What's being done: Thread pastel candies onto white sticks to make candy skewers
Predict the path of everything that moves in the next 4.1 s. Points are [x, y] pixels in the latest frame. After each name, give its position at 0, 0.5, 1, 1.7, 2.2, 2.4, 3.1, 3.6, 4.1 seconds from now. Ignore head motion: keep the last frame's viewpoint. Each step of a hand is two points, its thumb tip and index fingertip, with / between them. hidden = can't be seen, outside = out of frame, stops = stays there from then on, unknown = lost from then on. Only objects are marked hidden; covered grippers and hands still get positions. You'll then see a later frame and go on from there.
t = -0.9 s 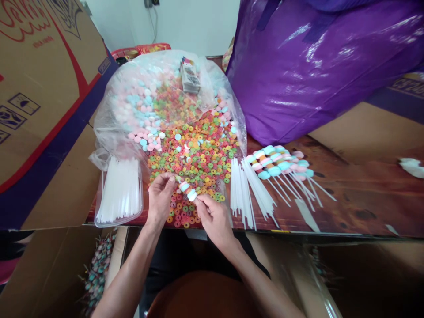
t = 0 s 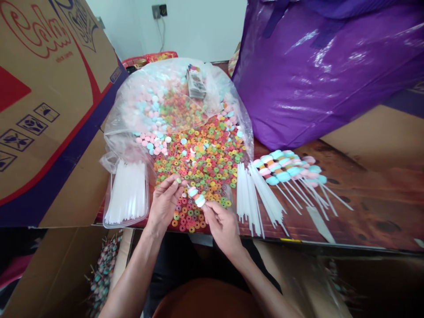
white stick with pastel candies: [198, 199] [199, 198] [200, 198] [194, 201] [209, 195] [209, 197] [200, 199] [200, 198] [208, 191]
green ring candy: [179, 181] [175, 190] [181, 186] [185, 191] [202, 183] [202, 185] hidden hidden hidden
left hand: [180, 182]/[178, 177] [180, 194]/[176, 176] [179, 190]/[177, 184] [186, 192]/[186, 189] [188, 183]/[193, 178] [190, 184]/[200, 182] [188, 183]/[189, 181] [195, 188]/[194, 190] [174, 163]/[180, 158]
right hand: [205, 207]/[202, 213] [206, 207]/[203, 213] [206, 208]/[202, 212] [201, 208]/[199, 218] [214, 204]/[213, 213] [215, 205]/[213, 213] [208, 205]/[206, 213] [205, 202]/[204, 213] [213, 199]/[212, 211]

